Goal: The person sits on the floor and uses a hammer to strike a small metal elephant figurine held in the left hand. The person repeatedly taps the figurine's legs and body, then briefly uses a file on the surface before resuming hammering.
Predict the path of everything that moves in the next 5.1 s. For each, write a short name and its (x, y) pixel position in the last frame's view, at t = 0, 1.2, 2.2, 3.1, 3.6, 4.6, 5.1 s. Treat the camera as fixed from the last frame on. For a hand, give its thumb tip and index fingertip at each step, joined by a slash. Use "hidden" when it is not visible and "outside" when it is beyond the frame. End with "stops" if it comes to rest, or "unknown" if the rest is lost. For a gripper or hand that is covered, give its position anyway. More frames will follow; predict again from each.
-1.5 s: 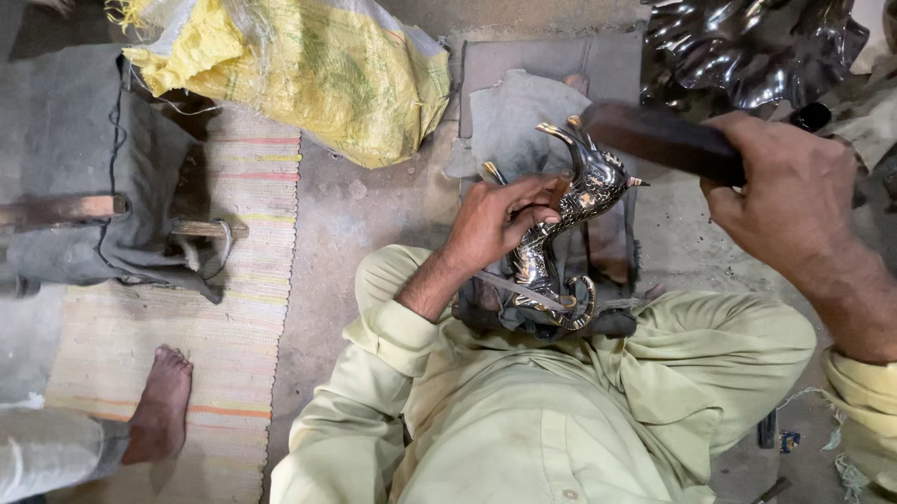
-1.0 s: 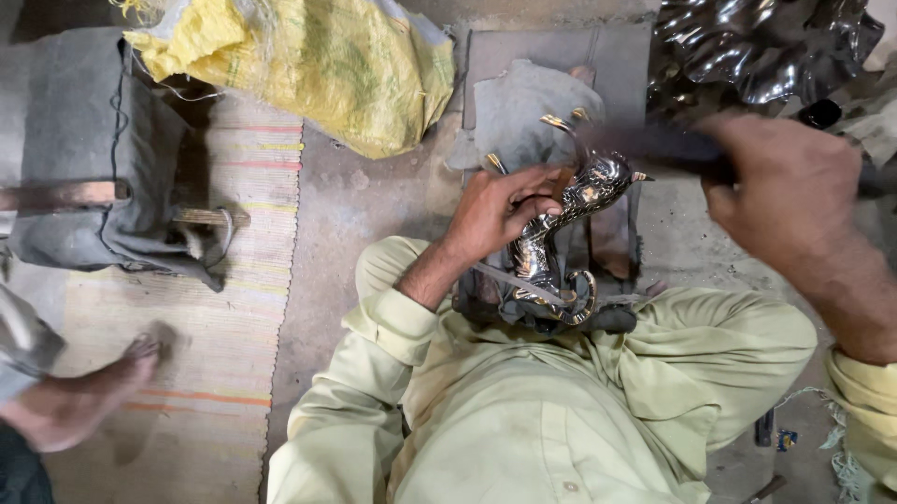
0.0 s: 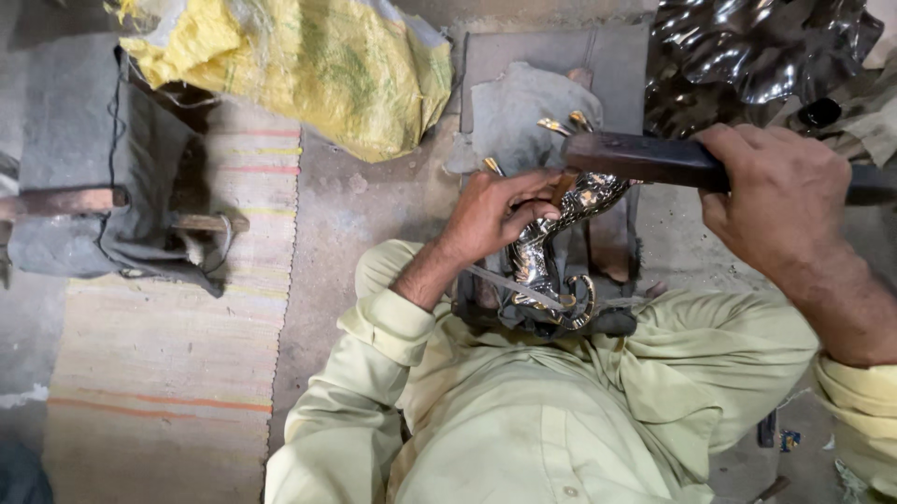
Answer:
dark wooden striking stick: (729, 167) (729, 173) (723, 140) (710, 137) (722, 155) (718, 125) (737, 110)
right hand: (712, 181)/(710, 148) (713, 183)/(710, 146) (694, 168)/(722, 132) (701, 164)/(703, 121) (715, 158)/(710, 139) (697, 143)/(707, 108) (697, 135)/(724, 102)

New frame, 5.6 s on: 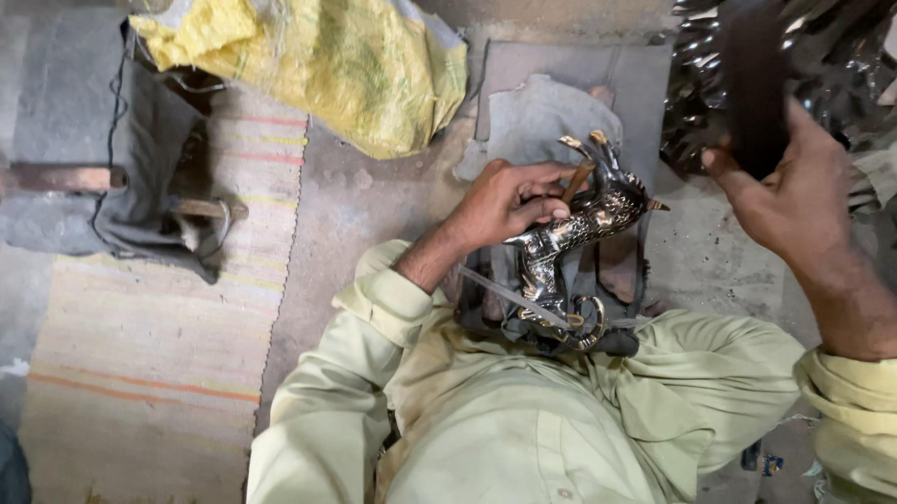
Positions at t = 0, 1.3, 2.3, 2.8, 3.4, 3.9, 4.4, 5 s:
dark wooden striking stick: (760, 126) (723, 184) (679, 329) (627, 284) (608, 285) (620, 306) (607, 295) (573, 281)
engraved black and gold animal figurine: (568, 231) (566, 230) (563, 216) (562, 213) (578, 221) (594, 233) (581, 236) (583, 249)
small brown engraving chisel: (576, 183) (566, 180) (493, 192) (476, 205) (518, 183) (513, 245) (500, 247) (491, 257)
left hand: (567, 214)/(578, 168) (564, 207)/(578, 168) (510, 222)/(503, 180) (494, 226)/(485, 196) (538, 204)/(537, 169) (514, 274)/(513, 231) (496, 280)/(496, 239) (488, 284)/(488, 244)
right hand: (712, 162)/(733, 130) (725, 206)/(725, 170) (659, 313)/(653, 302) (586, 298)/(597, 279) (563, 307)/(578, 290) (577, 323)/(592, 299) (560, 306)/(579, 290) (539, 311)/(551, 290)

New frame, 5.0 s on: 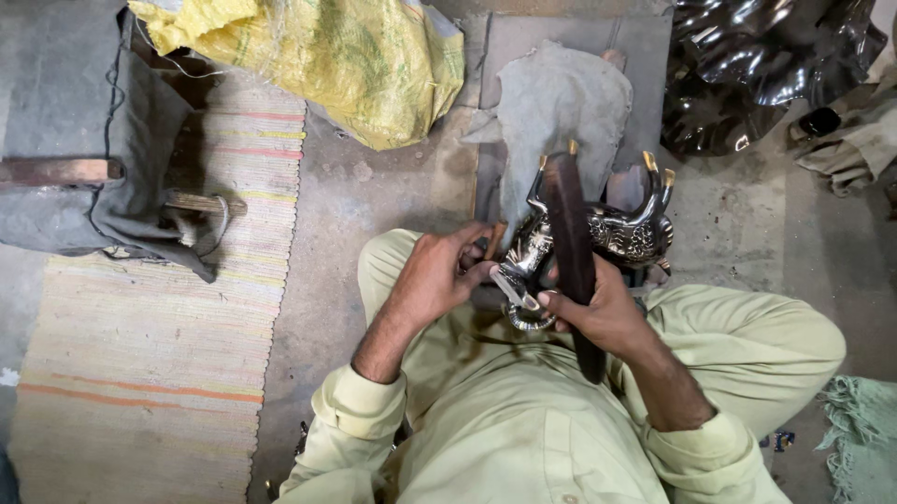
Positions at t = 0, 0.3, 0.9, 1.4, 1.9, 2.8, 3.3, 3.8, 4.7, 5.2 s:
dark wooden striking stick: (576, 266) (606, 287) (698, 244) (717, 164) (722, 167) (734, 162) (739, 147) (724, 155) (726, 160) (731, 166)
small brown engraving chisel: (493, 244) (496, 222) (544, 203) (540, 206) (551, 212) (553, 207) (552, 204) (546, 201) (556, 207) (558, 206)
left hand: (492, 271)/(490, 232) (501, 246)/(492, 212) (555, 221)/(543, 187) (550, 220)/(530, 191) (555, 224)/(545, 203) (548, 224)/(547, 186) (547, 221)/(545, 184) (546, 221)/(539, 185) (552, 228)/(553, 192) (551, 227)/(555, 190)
right hand: (543, 298)/(554, 276) (568, 320)/(579, 295) (664, 272)/(663, 237) (687, 174)/(679, 133) (718, 184)/(702, 135) (729, 173)/(723, 140) (726, 161)/(728, 126) (711, 164)/(702, 132) (723, 175)/(715, 141) (733, 179)/(726, 145)

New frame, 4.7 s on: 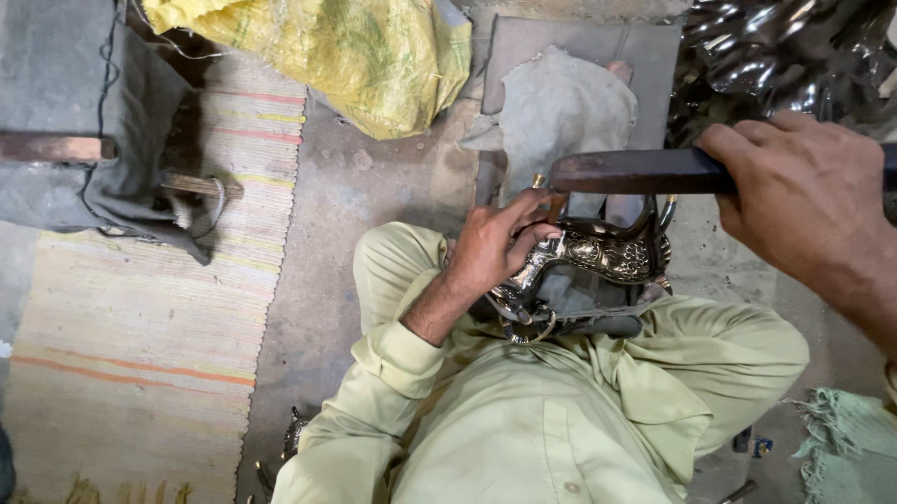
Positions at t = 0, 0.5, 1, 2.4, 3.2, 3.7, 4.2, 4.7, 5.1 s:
dark wooden striking stick: (729, 171) (733, 177) (740, 182) (750, 197) (767, 192) (752, 180) (750, 183) (760, 175) (753, 169)
engraved black and gold animal figurine: (583, 248) (583, 248) (585, 250) (589, 254) (592, 251) (594, 253) (597, 253) (602, 254) (607, 257)
small brown engraving chisel: (555, 209) (558, 207) (562, 209) (576, 215) (584, 216) (572, 211) (578, 217) stops
left hand: (550, 229)/(553, 193) (549, 228)/(556, 191) (554, 227)/(559, 191) (569, 236)/(578, 196) (569, 239)/(584, 196) (567, 235)/(569, 192) (573, 239)/(582, 196) (572, 238)/(581, 192) (572, 238)/(577, 204)
right hand: (725, 186)/(719, 151) (734, 191)/(730, 156) (737, 190)/(738, 154) (750, 197)/(751, 173) (737, 209)/(748, 166) (736, 193)/(741, 154) (744, 199)/(744, 159) (757, 193)/(759, 155) (758, 184)/(746, 144)

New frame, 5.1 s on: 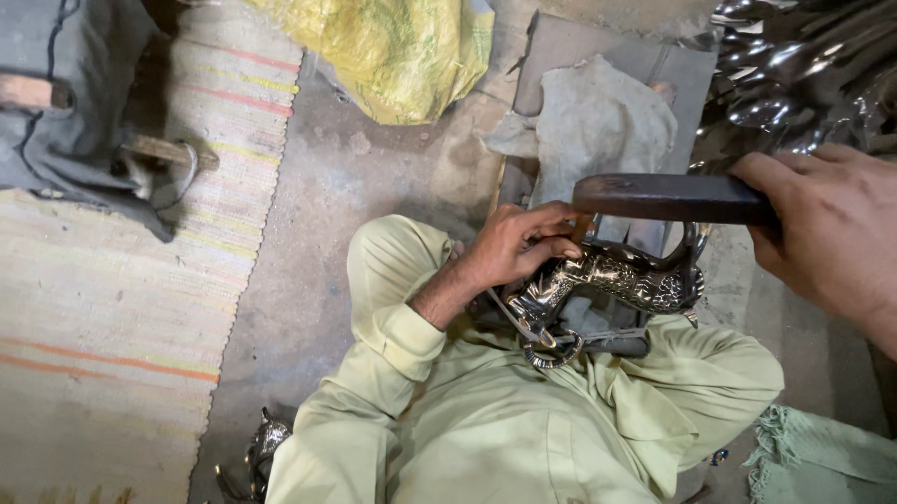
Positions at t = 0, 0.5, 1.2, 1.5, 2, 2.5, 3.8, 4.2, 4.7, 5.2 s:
dark wooden striking stick: (757, 202) (776, 196) (791, 204) (770, 239) (727, 214) (668, 145) (675, 97) (707, 130) (741, 240) (759, 243)
small brown engraving chisel: (580, 228) (584, 233) (588, 237) (532, 186) (536, 220) (535, 228) (539, 226) (534, 223) (605, 225) (598, 218)
left hand: (572, 248)/(580, 215) (576, 249)/(597, 208) (579, 252)/(596, 212) (543, 208)/(543, 177) (559, 236)/(543, 218) (555, 238)/(529, 206) (561, 239)/(548, 225) (554, 235)/(542, 217) (593, 255)/(612, 209) (585, 243)/(602, 205)
right hand: (759, 215)/(754, 176) (769, 223)/(774, 185) (775, 232)/(772, 192) (757, 257)/(756, 221) (709, 244)/(707, 198) (639, 171)/(610, 144) (633, 116)/(603, 107) (672, 138)/(636, 122) (707, 276)/(727, 234) (725, 254)/(757, 219)

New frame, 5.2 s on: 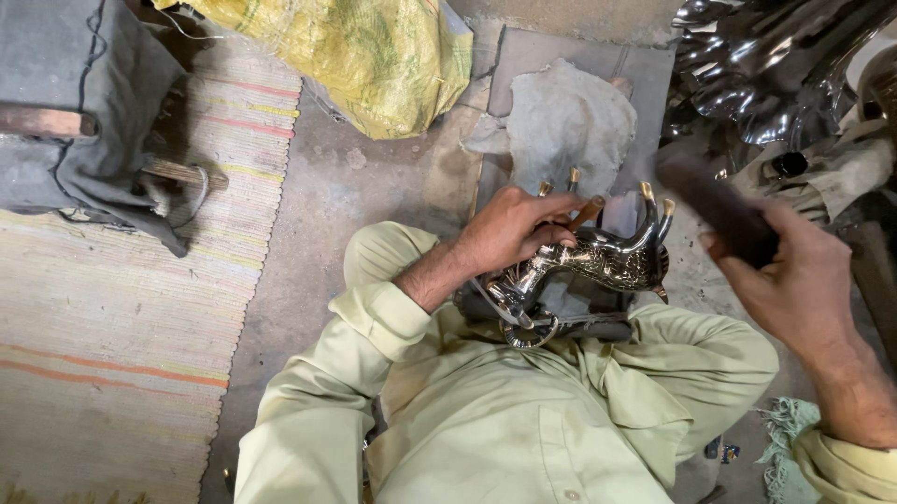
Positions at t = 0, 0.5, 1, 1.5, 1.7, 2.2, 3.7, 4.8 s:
right hand: (711, 244)/(738, 208) (737, 248)/(738, 207) (737, 249)/(753, 214) (737, 264)/(735, 219) (705, 259)/(732, 228) (732, 247)/(735, 204) (733, 265)/(734, 220) (735, 231)/(734, 195)

